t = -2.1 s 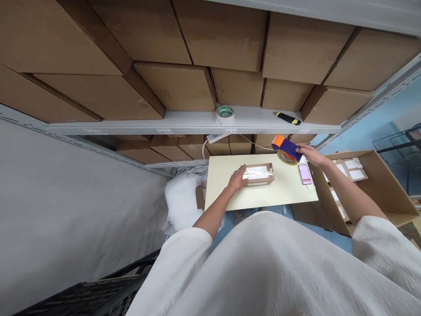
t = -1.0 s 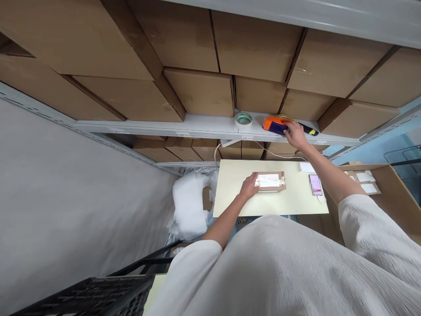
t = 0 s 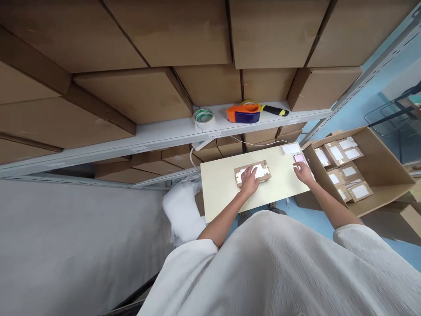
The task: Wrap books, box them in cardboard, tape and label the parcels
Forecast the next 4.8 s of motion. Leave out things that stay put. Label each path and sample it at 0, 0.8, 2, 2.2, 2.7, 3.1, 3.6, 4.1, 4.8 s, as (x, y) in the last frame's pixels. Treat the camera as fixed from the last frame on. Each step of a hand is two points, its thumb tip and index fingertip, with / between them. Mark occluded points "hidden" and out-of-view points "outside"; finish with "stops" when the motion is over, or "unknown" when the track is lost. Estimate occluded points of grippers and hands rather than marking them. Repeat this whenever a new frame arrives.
white shipping label: (291, 148) (291, 148) (291, 140) (290, 140) (290, 143) (285, 142) (280, 142) (276, 144) (263, 160)
left hand: (257, 179)/(258, 167) (287, 169)/(289, 164) (294, 144)/(293, 141) (293, 144)/(292, 140) (288, 144)/(286, 140) (278, 144)/(278, 141) (273, 144)/(271, 141) (274, 144)/(271, 141) (254, 157)/(250, 157)
right hand: (296, 168)/(292, 165) (299, 150)/(299, 151) (297, 140)/(296, 143) (297, 140)/(295, 143) (297, 142)/(297, 144) (304, 142)/(303, 143) (307, 143)/(306, 145) (302, 144)/(300, 142) (272, 160)/(273, 159)

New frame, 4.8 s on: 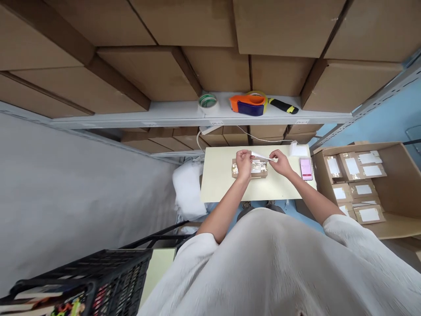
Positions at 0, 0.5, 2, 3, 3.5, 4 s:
small taped cardboard parcel: (251, 169) (251, 169) (251, 169) (251, 169) (250, 170) (280, 172)
white shipping label: (261, 157) (250, 165) (249, 167) (249, 167) (250, 169) (280, 172)
left hand: (250, 153)/(247, 152) (237, 164)/(234, 159) (238, 169)/(240, 165) (243, 180)/(241, 164) (242, 179)/(239, 166) (268, 181)/(268, 168)
right hand: (268, 159)/(271, 159) (256, 166)/(259, 164) (259, 168)/(257, 160) (250, 176)/(257, 162) (258, 177)/(264, 166) (286, 185)/(295, 173)

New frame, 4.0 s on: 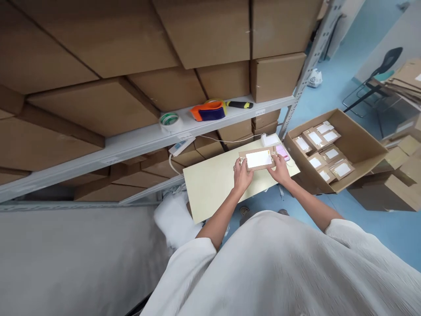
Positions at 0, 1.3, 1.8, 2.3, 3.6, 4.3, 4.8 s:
small taped cardboard parcel: (259, 159) (337, 148) (335, 148) (335, 151) (324, 155) stops
white shipping label: (259, 159) (338, 146) (336, 147) (336, 150) (325, 155) stops
left hand: (251, 171)/(247, 159) (324, 143)/(328, 137) (323, 143)/(328, 141) (323, 146)/(330, 144) (320, 156)/(320, 153) stops
right hand: (268, 167)/(271, 155) (342, 160)/(347, 155) unknown

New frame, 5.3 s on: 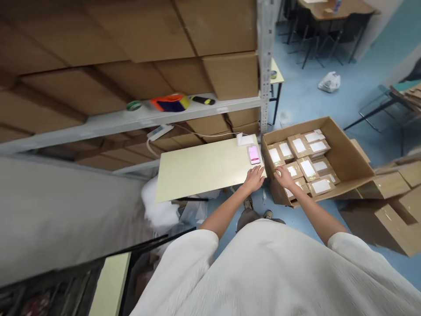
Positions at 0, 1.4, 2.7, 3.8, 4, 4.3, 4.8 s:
left hand: (264, 176)/(265, 167) outside/(63, 309) outside outside outside outside (22, 292)/(4, 282)
right hand: (276, 173)/(273, 169) (85, 290)/(81, 291) outside outside outside outside unknown

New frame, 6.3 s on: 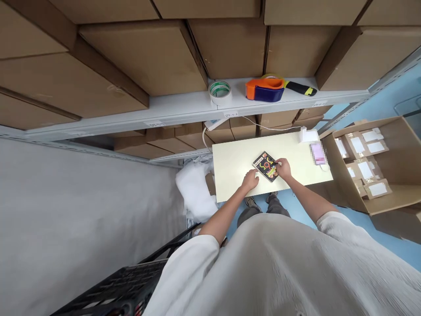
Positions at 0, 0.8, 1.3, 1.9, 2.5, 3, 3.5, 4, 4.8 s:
small black book with 365 on the cover: (266, 167) (265, 163) (263, 162) (263, 164) (259, 162) (246, 166) (246, 166) (251, 167) (237, 168)
right hand: (279, 166)/(275, 163) (270, 169)/(270, 164) (268, 171)/(268, 165) (268, 166)/(271, 162) (263, 161)/(263, 163) (259, 172)/(257, 171) (253, 175)/(253, 168) (255, 170)/(257, 168) (249, 180)/(244, 177)

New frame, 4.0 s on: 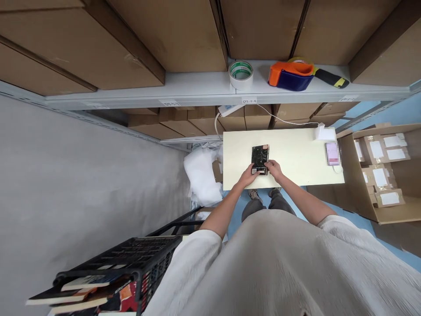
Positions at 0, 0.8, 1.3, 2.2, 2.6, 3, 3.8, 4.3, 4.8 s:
small black book with 365 on the cover: (260, 160) (246, 159) (245, 157) (235, 144) stops
black and yellow utility knife: (331, 78) (331, 78) (331, 78) (331, 78) (331, 78) (331, 78) (344, 92) (320, 160) (321, 155)
left hand: (257, 171)/(255, 162) (243, 168)/(242, 161) (245, 182)/(246, 171) (235, 166)/(235, 155) (244, 168)/(248, 161) (269, 166)/(273, 161) (289, 164)/(292, 160) (290, 168)/(291, 164) (289, 168)/(290, 164)
right hand: (264, 163)/(266, 161) (256, 173)/(252, 169) (257, 183)/(251, 172) (244, 167)/(240, 158) (273, 156)/(270, 149) (325, 106)/(325, 98) (335, 107)/(339, 99) (319, 164)/(318, 161) (316, 157)/(316, 153)

